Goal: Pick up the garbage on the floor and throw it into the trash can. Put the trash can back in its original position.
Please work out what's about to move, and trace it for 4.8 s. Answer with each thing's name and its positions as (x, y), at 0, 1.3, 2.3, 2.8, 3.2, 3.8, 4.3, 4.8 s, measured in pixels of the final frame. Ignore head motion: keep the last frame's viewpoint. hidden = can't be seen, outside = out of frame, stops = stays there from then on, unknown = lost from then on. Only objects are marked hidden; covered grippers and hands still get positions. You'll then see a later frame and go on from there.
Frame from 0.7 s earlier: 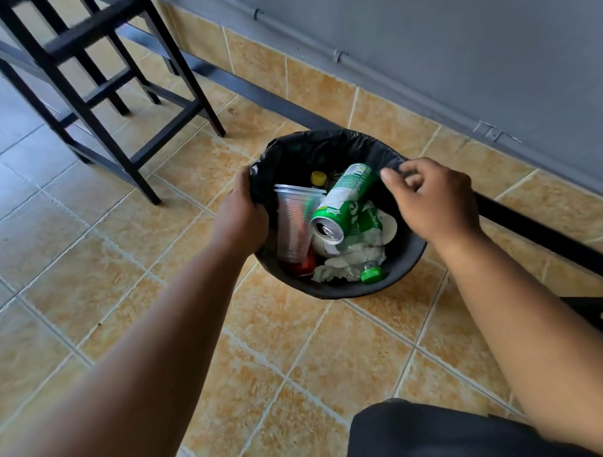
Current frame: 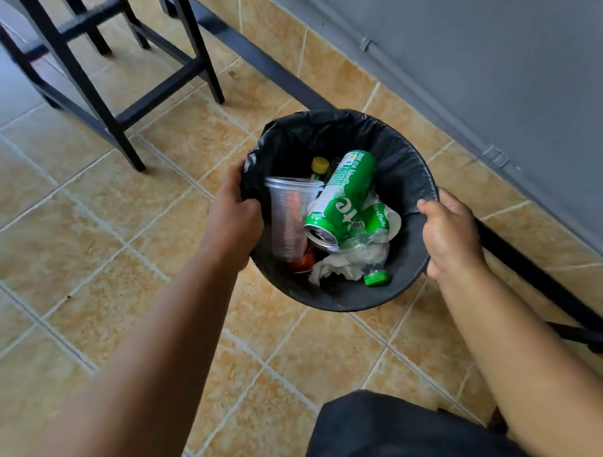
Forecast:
black lined trash can with garbage: (339, 210) hidden hidden hidden hidden outside outside outside

